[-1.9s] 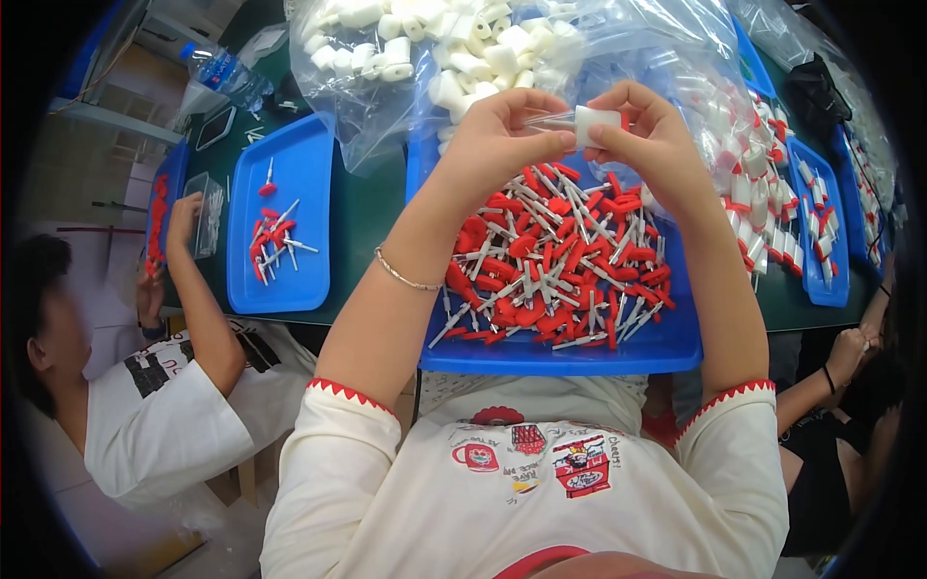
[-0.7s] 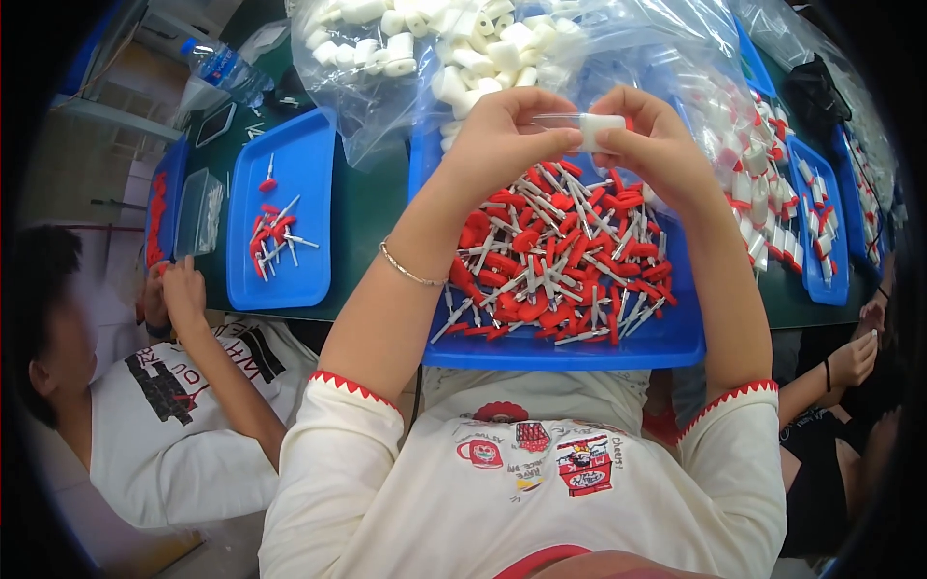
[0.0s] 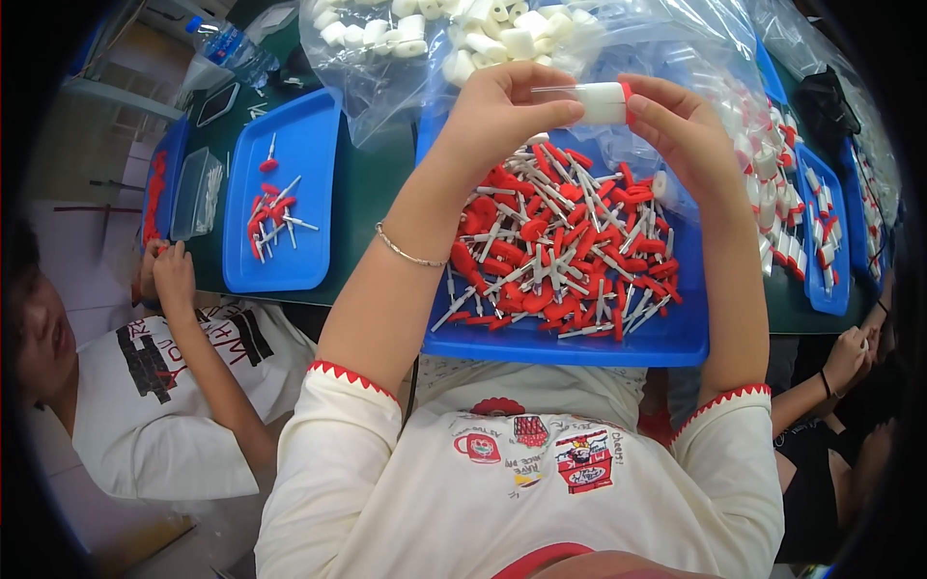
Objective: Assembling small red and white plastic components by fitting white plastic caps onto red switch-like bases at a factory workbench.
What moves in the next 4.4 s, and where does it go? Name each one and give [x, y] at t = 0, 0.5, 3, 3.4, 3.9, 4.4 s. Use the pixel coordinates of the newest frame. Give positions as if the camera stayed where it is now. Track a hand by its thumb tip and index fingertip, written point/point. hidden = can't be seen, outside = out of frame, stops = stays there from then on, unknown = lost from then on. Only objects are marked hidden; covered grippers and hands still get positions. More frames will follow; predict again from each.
left hand: [582, 115]/[571, 87] [584, 124]/[571, 93] [208, 384]/[204, 379] [312, 368]/[314, 364] [315, 325]/[320, 322] [231, 305]/[233, 294]
right hand: [631, 103]/[617, 85] [620, 122]/[612, 96] [794, 146]/[806, 136] [568, 179]/[574, 163] [561, 161]/[557, 136] [558, 199]/[559, 175]

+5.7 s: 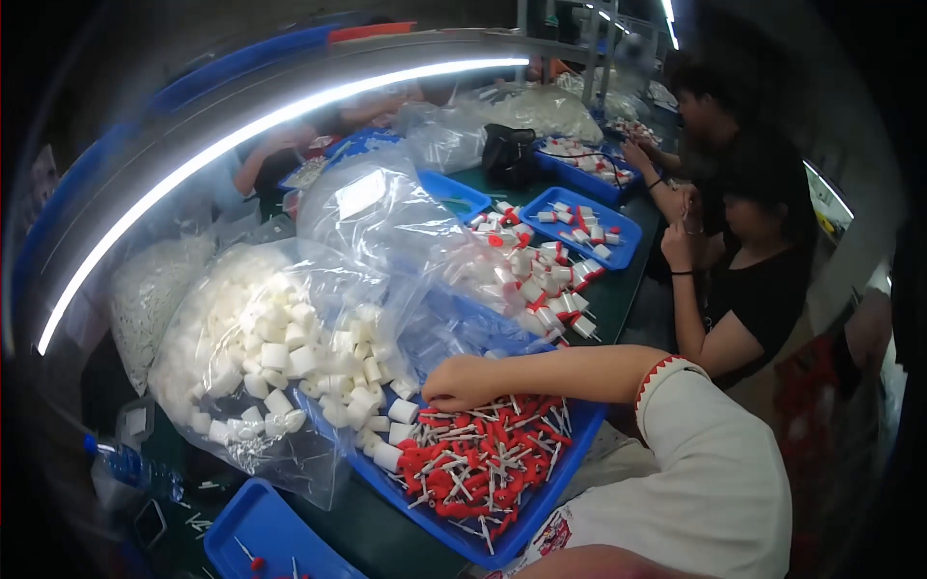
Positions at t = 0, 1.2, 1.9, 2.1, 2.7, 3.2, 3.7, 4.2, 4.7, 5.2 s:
right hand: [437, 407]/[436, 402] [444, 416]/[442, 414] [457, 408]/[443, 402] [465, 407]/[450, 400] [466, 413]/[454, 407] [434, 394]/[413, 393] [425, 374]/[401, 349] [429, 353]/[417, 339] [430, 349]/[420, 346] [432, 337]/[416, 332]

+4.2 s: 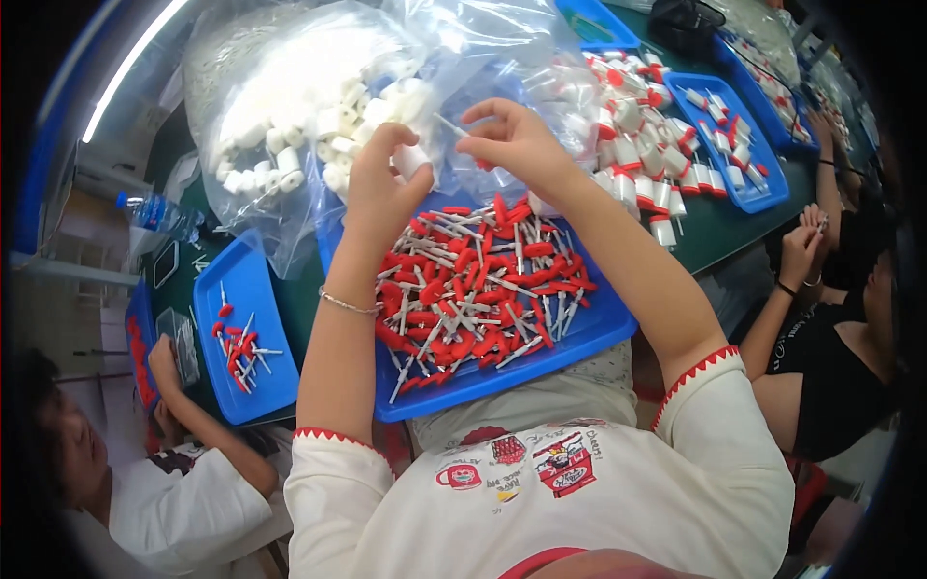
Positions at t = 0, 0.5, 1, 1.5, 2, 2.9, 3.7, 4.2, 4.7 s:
white plastic cap: [410, 159] [407, 147] [410, 143] [442, 151] [469, 159] [488, 139] [481, 126] [480, 133] [464, 147]
red base with white stem: [478, 145] [492, 136] [485, 125] [469, 137] [484, 132] [508, 123] [505, 116] [504, 125] [489, 138]
left hand: [425, 165]/[414, 141] [422, 155]/[420, 132] [419, 156]/[416, 122] [451, 158]/[445, 129] [479, 169]/[461, 138] [480, 201]/[483, 194] [484, 194]/[486, 175] [412, 137]/[443, 145] [423, 129]/[447, 155]
right hand: [461, 144]/[460, 125] [472, 143]/[465, 136] [479, 131]/[468, 119] [464, 148]/[460, 124] [475, 146]/[466, 137] [490, 130]/[486, 124] [489, 127]/[483, 110] [478, 135]/[470, 118] [464, 153]/[455, 137]

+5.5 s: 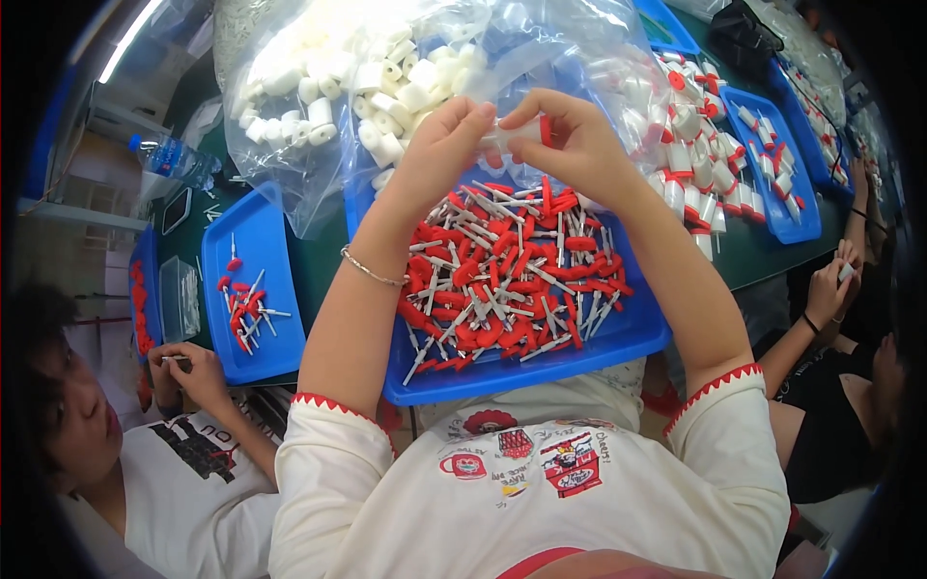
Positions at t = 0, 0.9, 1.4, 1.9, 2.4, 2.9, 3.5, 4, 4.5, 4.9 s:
white plastic cap: [520, 133] [497, 136] [491, 142] [496, 151] [616, 200] [730, 234] hidden hidden hidden hidden
red base with white stem: [545, 130] [514, 127] [508, 133] [515, 144] [643, 209] [736, 251] hidden hidden hidden hidden
clear plastic cover: [492, 139] [492, 137] [487, 144] [493, 153] [610, 199] [730, 231] hidden hidden hidden hidden
left hand: [489, 101]/[498, 124] [490, 112]/[495, 131] [513, 167]/[488, 146] [517, 180]/[493, 159] [568, 235]/[577, 148] [507, 186]/[497, 174] [514, 203]/[513, 176] [547, 207]/[552, 183] [581, 201]/[586, 188] [592, 203]/[589, 179]
right hand: [517, 149]/[508, 128] [524, 135]/[514, 117] [519, 139]/[504, 124] [521, 152]/[514, 141] [640, 223]/[643, 195] [722, 245]/[735, 244] [635, 247]/[642, 228] [614, 253]/[612, 236] [617, 242]/[618, 235] [618, 244]/[623, 225]

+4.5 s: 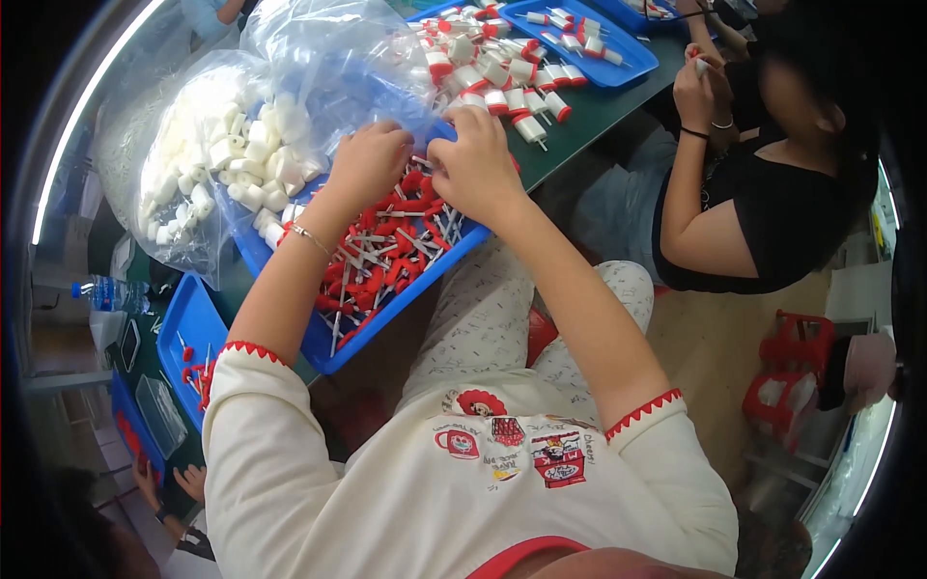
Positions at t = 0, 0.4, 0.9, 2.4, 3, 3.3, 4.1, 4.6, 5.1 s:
white plastic cap: [407, 140] [405, 137] [402, 134] [460, 164] [373, 226] [431, 191] [456, 200] stops
red base with white stem: hidden [432, 161] [476, 131] [551, 180] [393, 212] [455, 186] [478, 199] stops
left hand: [407, 154]/[408, 143] [420, 152]/[413, 138] [405, 149]/[409, 118] [461, 154]/[458, 162] [360, 206]/[369, 219] [446, 177]/[433, 188] [375, 167]/[370, 147] [377, 167]/[375, 140] [351, 158]/[344, 139]
right hand: [445, 163]/[441, 157] [431, 158]/[427, 142] [466, 132]/[461, 117] [541, 186]/[540, 157] [393, 230]/[369, 199] [447, 211]/[435, 171] [455, 204]/[456, 188] [455, 198]/[459, 180] [462, 202]/[459, 183]

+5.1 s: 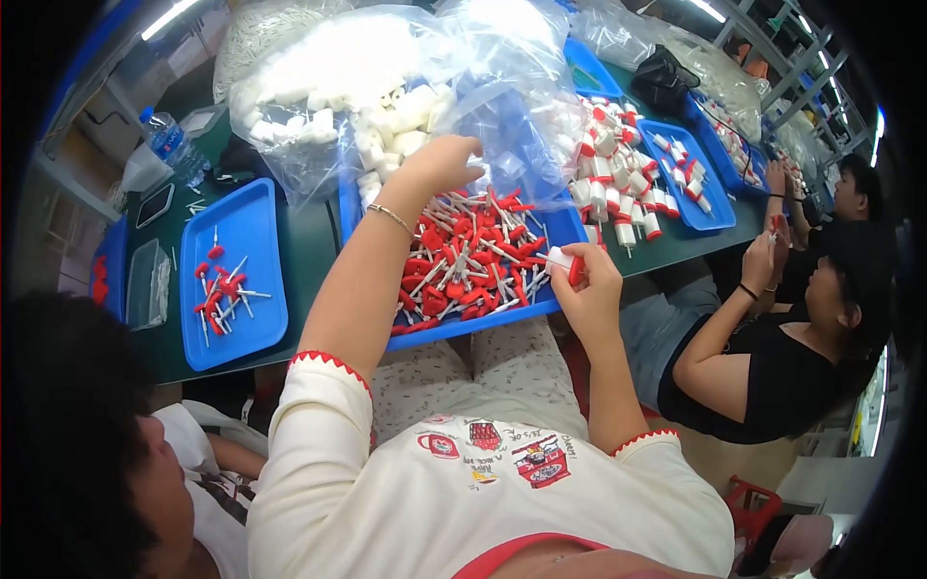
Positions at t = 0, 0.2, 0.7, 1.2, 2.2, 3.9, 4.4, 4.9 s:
white plastic cap: [561, 262] [548, 256] [571, 222] [589, 220] [580, 224] stops
red base with white stem: [577, 269] [566, 259] [589, 228] [606, 228] [596, 229] stops
clear plastic cover: hidden hidden [523, 178] [545, 198] [551, 216] [551, 209] [551, 215] [553, 217]
left hand: [478, 177]/[477, 157] [503, 181]/[509, 159] [519, 195]/[530, 173] [543, 216]/[555, 187] [550, 228]/[563, 203] stops
right hand: [560, 265]/[567, 249] [549, 261]/[550, 236] [558, 232]/[566, 205] [579, 221]/[590, 203] [571, 222]/[577, 206] [569, 218]/[579, 209] [568, 225]/[574, 213] [569, 228]/[579, 210]

